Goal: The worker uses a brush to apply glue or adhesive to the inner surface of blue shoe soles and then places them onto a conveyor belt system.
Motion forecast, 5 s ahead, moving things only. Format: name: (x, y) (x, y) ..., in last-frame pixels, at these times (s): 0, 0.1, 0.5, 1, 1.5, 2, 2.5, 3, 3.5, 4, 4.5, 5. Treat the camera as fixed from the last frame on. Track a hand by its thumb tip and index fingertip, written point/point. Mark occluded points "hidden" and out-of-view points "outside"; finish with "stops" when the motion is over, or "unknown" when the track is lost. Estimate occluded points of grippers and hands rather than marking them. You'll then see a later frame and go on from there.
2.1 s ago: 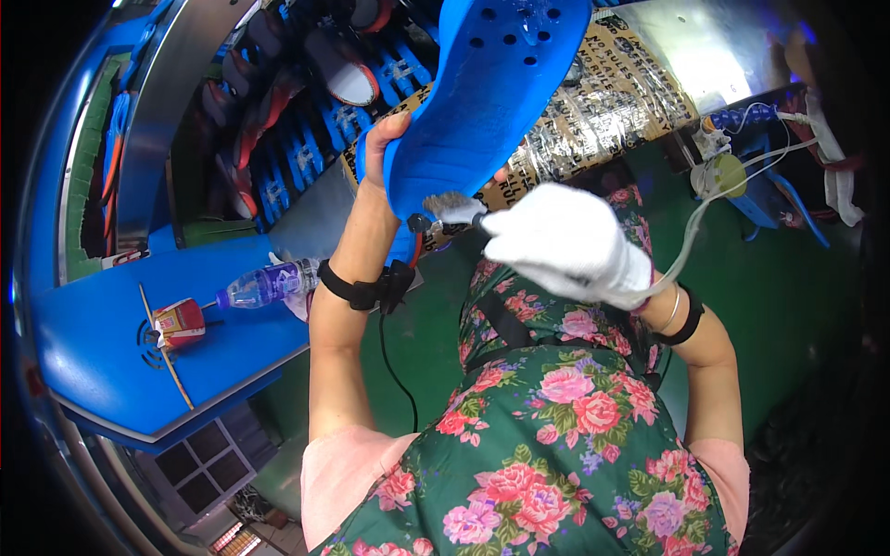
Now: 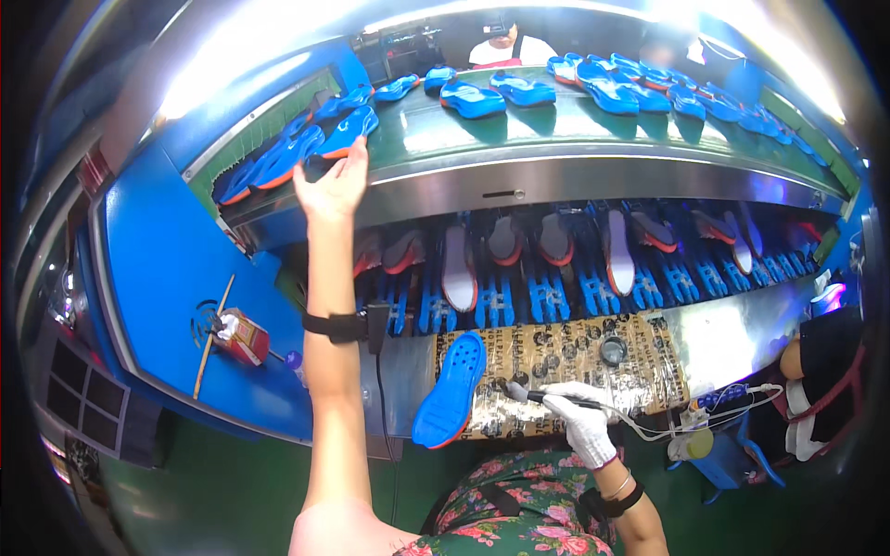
glue brush with tube: (540, 398) (544, 394) (559, 394) (586, 391) (592, 393) (586, 356) (561, 370) (528, 414) (538, 411) (529, 420) (521, 453) (537, 428)
blue shoe sole with orange edge: (473, 99) (473, 99) (475, 99) (446, 160) (522, 362) (546, 399) (533, 395) (512, 385) (503, 372) (503, 361) (507, 356) (537, 356)
left hand: (298, 155)/(351, 147) (318, 142)/(358, 138) (491, 128)/(473, 98) (415, 197)/(395, 169) (505, 377)/(532, 361) (493, 376)/(563, 381) (496, 375)/(541, 365) (470, 373)/(528, 371) (459, 358)/(532, 382) (458, 346)/(525, 367) (466, 328)/(532, 347) (504, 312)/(561, 353)
right hand: (552, 399)/(552, 391) (554, 398)/(554, 391) (566, 398)/(566, 389) (593, 399)/(596, 388) (601, 412)/(606, 397) (588, 383)/(593, 367) (559, 403)/(563, 389) (538, 435)/(538, 423) (542, 428)/(546, 418) (528, 446)/(528, 435) (532, 464)/(535, 454) (537, 456)/(538, 447)

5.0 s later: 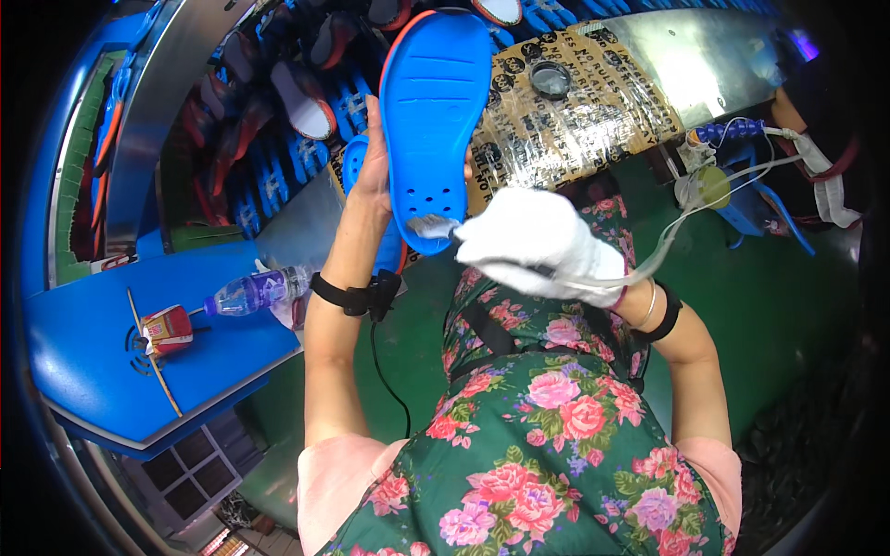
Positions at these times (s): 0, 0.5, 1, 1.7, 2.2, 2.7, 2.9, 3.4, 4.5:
glue brush with tube: (459, 232) (506, 164) (491, 174) (446, 102) (452, 133) (440, 183) (448, 175) (451, 187) (430, 255)
blue shoe sole with orange edge: (431, 128) (398, 116) (452, 199) (460, 182) (448, 174) (425, 154) (414, 159) (403, 152) (404, 148)
left hand: (356, 103)/(464, 109) (368, 122)/(393, 87) (397, 220)/(467, 181) (391, 215)/(482, 168) (406, 204)/(465, 163) (384, 185)/(447, 132) (372, 181)/(435, 129) (363, 174)/(442, 121) (365, 168)/(443, 119)
right hand: (482, 270)/(471, 261) (530, 175)/(522, 157) (517, 180)/(510, 161) (479, 145)/(464, 121) (480, 184)/(469, 164) (471, 221)/(459, 200) (478, 209)/(470, 191) (475, 221)/(470, 206) (459, 276)/(441, 266)

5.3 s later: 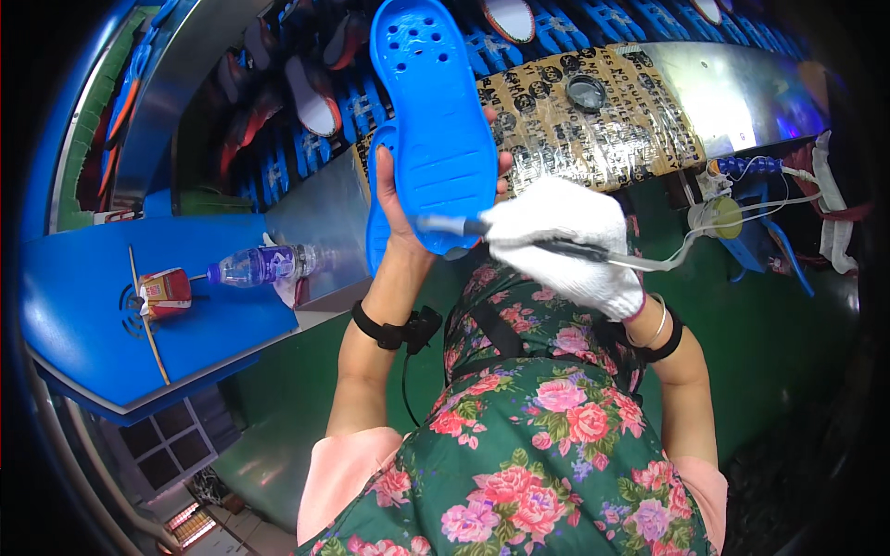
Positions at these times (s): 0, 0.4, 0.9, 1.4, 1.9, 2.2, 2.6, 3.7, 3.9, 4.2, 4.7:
glue brush with tube: (477, 228) (470, 244) (470, 251) (478, 247) (481, 264) (488, 226) (463, 281) (532, 155) (488, 178) (503, 171) (523, 161)
blue shoe sole with orange edge: (437, 125) (454, 119) (489, 127) (513, 140) (524, 149) (504, 124) (475, 114) (98, 102) (129, 65) (115, 69) (115, 69)
left hand: (367, 144)/(468, 106) (372, 137)/(492, 115) (396, 130)/(508, 137) (425, 138)/(507, 149) (441, 138)/(516, 158) (434, 122)/(520, 133) (400, 117)/(504, 113) (78, 168)/(135, 51) (94, 135)/(141, 72) (118, 52)/(140, 32) outside
right hand: (498, 259)/(492, 244) (496, 269)/(492, 257) (506, 289)/(490, 275) (514, 290)/(489, 282) (512, 304)/(494, 297) (508, 269)/(501, 259) (491, 289)/(486, 273) (556, 169)/(558, 151) (514, 185)/(512, 170) (517, 176)/(517, 161) (543, 165)/(542, 154)

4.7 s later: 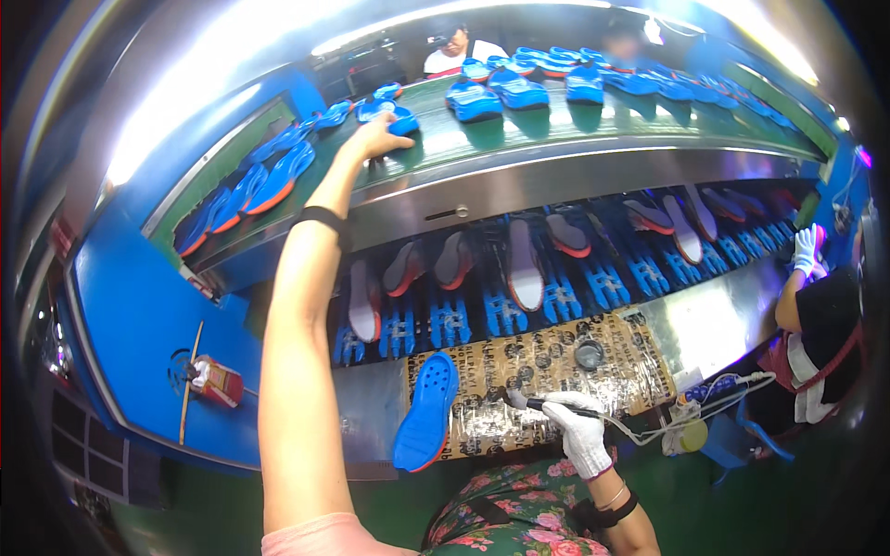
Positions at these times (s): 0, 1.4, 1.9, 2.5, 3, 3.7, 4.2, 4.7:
glue brush with tube: (537, 403) (578, 400) (586, 374) (561, 390) (540, 431) (508, 462) (525, 439) (525, 423)
blue shoe sole with orange edge: (388, 118) (542, 415) (554, 410) (546, 415) (527, 412) (500, 406) (492, 385) (488, 367)
left hand: (416, 141)/(393, 119) (496, 390)/(554, 398) (506, 393)/(564, 391) (505, 396)/(558, 392) (485, 400)/(534, 389) (448, 398)/(521, 396) (441, 375)/(519, 386) (443, 354)/(514, 366)
right hand: (550, 408)/(551, 400) (591, 411)/(592, 392) (593, 396)/(600, 378) (561, 423)/(566, 410) (554, 447)/(560, 438) (524, 482)/(522, 474) (537, 456)/(540, 448) (533, 451)/(532, 439)

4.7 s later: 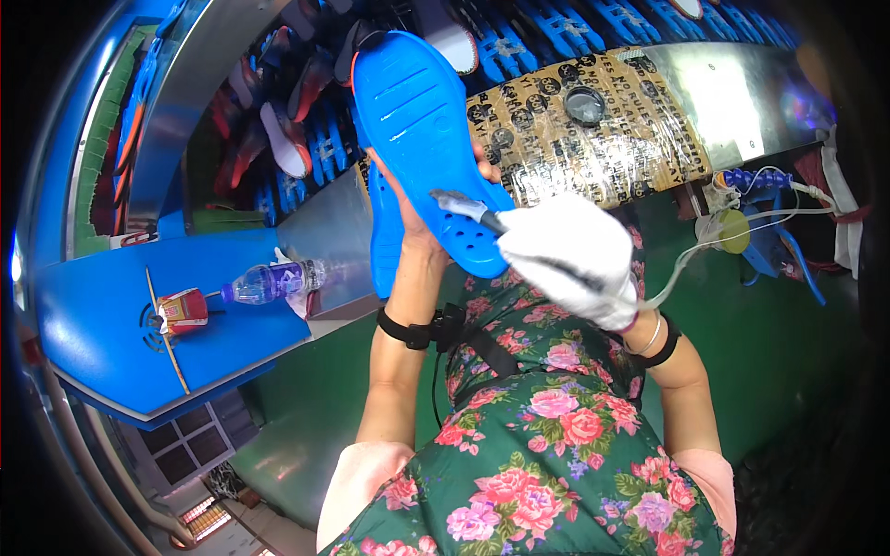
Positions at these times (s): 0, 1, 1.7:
glue brush with tube: (492, 220) (487, 260) (488, 252)
blue shoe sole with orange edge: (427, 150) (525, 162) (534, 179)
left hand: (367, 154)/(467, 138) (475, 109)/(520, 129) (517, 120)/(543, 150)
right hand: (518, 260)/(506, 246) (516, 298)/(493, 284) (509, 285)/(497, 270)

